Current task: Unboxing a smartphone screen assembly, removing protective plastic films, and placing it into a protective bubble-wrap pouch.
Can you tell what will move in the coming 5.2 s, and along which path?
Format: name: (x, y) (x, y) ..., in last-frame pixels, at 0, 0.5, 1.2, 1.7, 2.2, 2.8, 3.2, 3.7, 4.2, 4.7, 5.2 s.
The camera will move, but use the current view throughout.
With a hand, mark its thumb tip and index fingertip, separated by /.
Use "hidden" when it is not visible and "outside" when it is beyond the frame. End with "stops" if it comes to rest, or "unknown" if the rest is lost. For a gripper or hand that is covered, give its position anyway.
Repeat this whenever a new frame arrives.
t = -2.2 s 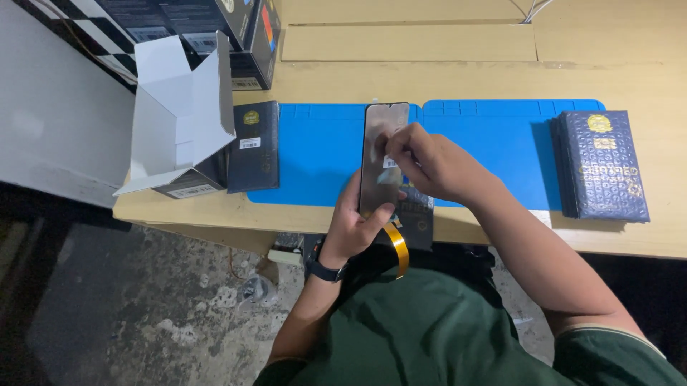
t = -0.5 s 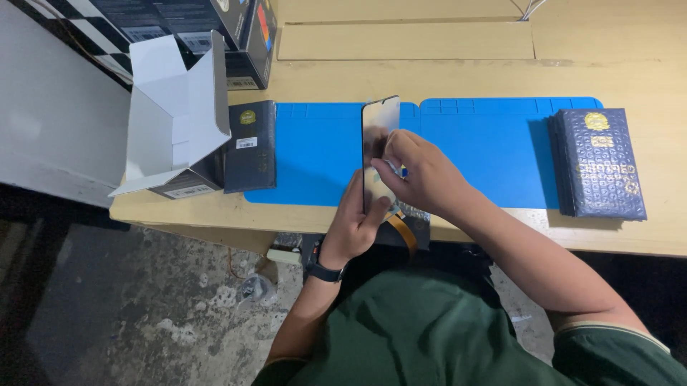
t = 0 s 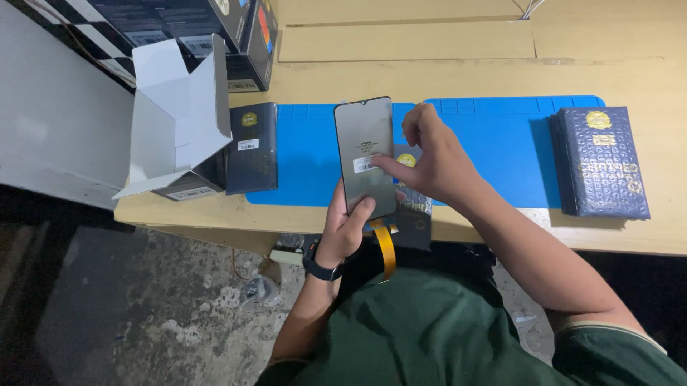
smartphone screen assembly with orange flex cable: (366, 159) (387, 167) (370, 165) (387, 169) (383, 169) (366, 164) (369, 163) (354, 157) (365, 156) (370, 157) (382, 160)
left hand: (371, 198)/(368, 162) (390, 208)/(393, 172) (370, 201)/(371, 164) (388, 206)/(392, 172) (385, 210)/(391, 178) (364, 198)/(368, 165) (367, 199)/(369, 164) (356, 195)/(358, 161) (379, 219)/(365, 155) (387, 213)/(369, 151) (385, 197)/(390, 166)
right hand: (380, 155)/(406, 137) (376, 161)/(421, 95) (373, 171)/(418, 94) (376, 161)/(420, 89) (373, 170)/(418, 101) (390, 157)/(419, 98) (385, 168)/(410, 100) (389, 155)/(385, 134) (378, 179)/(376, 173) (381, 179)/(377, 174) (388, 186)/(383, 182)

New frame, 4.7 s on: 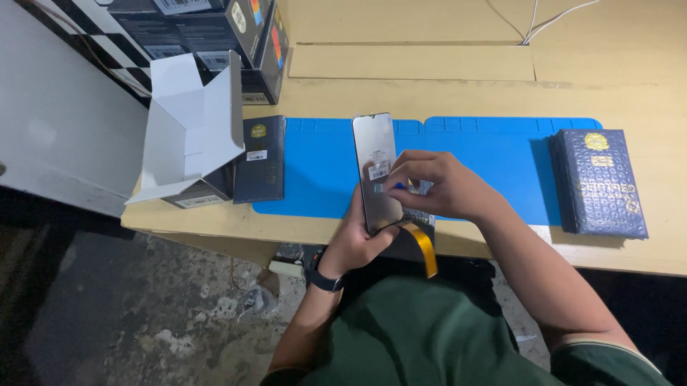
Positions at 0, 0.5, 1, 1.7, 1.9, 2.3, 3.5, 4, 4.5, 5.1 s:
smartphone screen assembly with orange flex cable: (377, 173) (389, 175) (383, 171) (376, 171) (376, 172) (368, 172) stops
left hand: (392, 227)/(376, 166) (391, 211)/(396, 181) (386, 198)/(390, 174) (382, 202)/(385, 176) (375, 199)/(376, 174) (371, 202)/(372, 171) (368, 201)/(366, 170) (365, 201)/(360, 171) (371, 202)/(367, 166) (371, 207)/(365, 169)
right hand: (388, 194)/(384, 189) (395, 201)/(390, 196) (387, 205)/(382, 184) (384, 185)/(407, 102) (369, 191)/(409, 105) (377, 191)/(389, 115) (379, 181)/(374, 129) (382, 190)/(372, 133) (374, 184)/(373, 127) (381, 187)/(372, 133)

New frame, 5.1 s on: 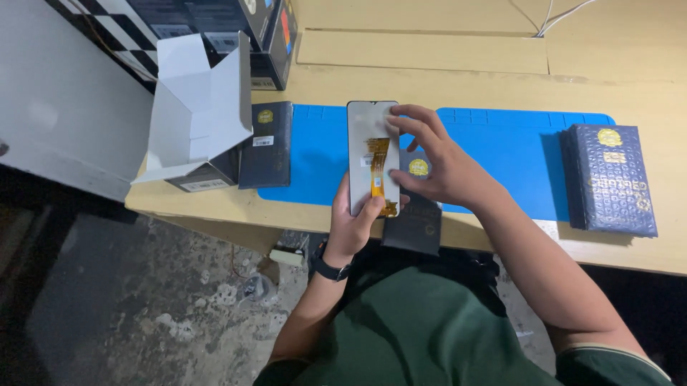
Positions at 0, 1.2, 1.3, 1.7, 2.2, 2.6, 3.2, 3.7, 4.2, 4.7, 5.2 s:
smartphone screen assembly with orange flex cable: (374, 159) (378, 159) (381, 160) (390, 165) (366, 153) (436, 149) (539, 172) (531, 174) (531, 176) (540, 174) (539, 176)
dark bubble-wrap pouch: (415, 204) (415, 204) (415, 204) (415, 204) (415, 204) (415, 204) (416, 198) (410, 192) (404, 201) (385, 185) (389, 185)
left hand: (381, 195)/(376, 156) (392, 206)/(382, 161) (391, 204)/(382, 160) (399, 215)/(393, 171) (382, 197)/(369, 157) (406, 192)/(411, 166) (433, 246)/(427, 188) (423, 236)/(438, 182) (389, 228)/(432, 203) (361, 175)/(384, 160) (419, 200)/(421, 178)
right hand: (391, 175)/(386, 119) (387, 167)/(390, 113) (389, 168)/(399, 113) (403, 149)/(418, 100) (402, 171)/(410, 154) (425, 188)/(415, 166) (534, 193)/(536, 171) (520, 193)/(526, 175) (520, 198)/(523, 176) (530, 196)/(535, 180) (530, 198)/(534, 179)

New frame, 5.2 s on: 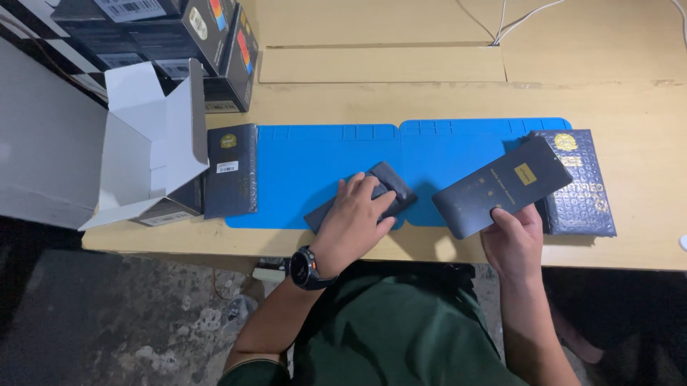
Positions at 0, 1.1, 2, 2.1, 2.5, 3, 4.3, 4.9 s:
smartphone screen assembly with orange flex cable: (502, 188) (497, 185) (498, 184) (497, 185) (498, 185) (500, 186) (500, 174) (508, 185)
dark bubble-wrap pouch: (361, 204) (360, 207) (365, 205) (366, 205) (364, 205) (369, 206) (376, 212) (380, 212)
left hand: (390, 217)/(391, 195) (377, 220)/(397, 189) (380, 224)/(404, 177) (380, 225)/(406, 179) (379, 230)/(402, 173) (401, 217)/(404, 175) (396, 239)/(398, 188) (399, 237)/(412, 189)
right hand: (496, 210)/(498, 191) (493, 207)/(493, 190) (492, 205)/(493, 188) (490, 207)/(492, 187) (492, 207)/(494, 187) (494, 207)/(497, 188) (486, 199)/(488, 179) (493, 211)/(504, 180)

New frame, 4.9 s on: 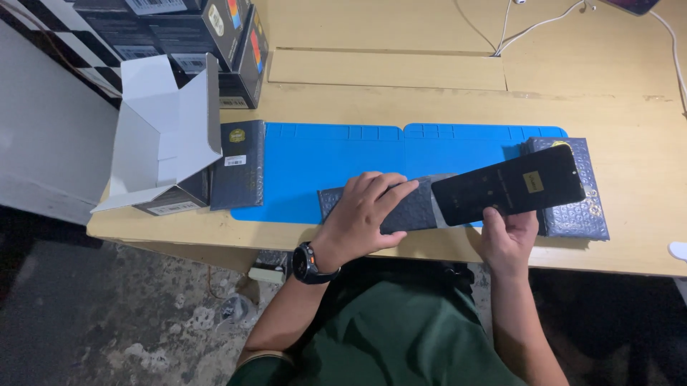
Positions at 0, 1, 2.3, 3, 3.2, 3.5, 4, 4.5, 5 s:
smartphone screen assembly with orange flex cable: (508, 186) (508, 199) (490, 202) (483, 206) (481, 201) (472, 204) (462, 201) hidden hidden
dark bubble-wrap pouch: (384, 207) (389, 199) (395, 203) (401, 205) (399, 202) (397, 202) (400, 203) (399, 202) (415, 204)
left hand: (401, 233)/(416, 185) (410, 222)/(428, 181) (403, 231)/(429, 179) (411, 229)/(440, 185) (407, 225)/(434, 183) (408, 224)/(435, 186) (411, 224)/(432, 179) (410, 223)/(430, 183) (400, 217)/(393, 180)
right hand: (493, 210)/(504, 181) (483, 209)/(491, 188) (483, 216)/(477, 211) (519, 233)/(462, 193) (563, 216)/(494, 194) (500, 205)/(466, 186) (468, 213)/(478, 193) (441, 216)/(441, 196) (465, 211)/(483, 185)

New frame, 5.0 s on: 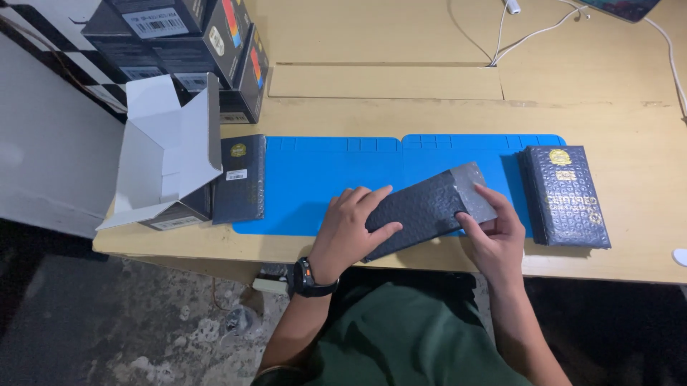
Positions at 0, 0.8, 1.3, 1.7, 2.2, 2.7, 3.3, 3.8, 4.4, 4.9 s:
dark bubble-wrap pouch: (413, 212) (405, 228) (409, 226) (404, 229) (409, 230) (399, 228) (406, 242) (398, 235) (416, 211) (393, 188)
left hand: (398, 226)/(391, 189) (387, 235)/(384, 203) (390, 237)/(386, 204) (388, 236)/(384, 203) (388, 237)/(387, 205) (384, 235)/(383, 203) (387, 245)/(392, 216) (383, 240)/(384, 210) (371, 230)/(377, 227) (353, 214)/(357, 220)
right hand: (464, 219)/(481, 192) (465, 211)/(465, 202) (490, 201)/(484, 207) (463, 209)/(476, 199) (475, 201)/(475, 206) (466, 205)/(464, 197) (445, 209)/(444, 198) (439, 231)/(438, 195) (492, 219)/(470, 194) (419, 224)/(423, 208)

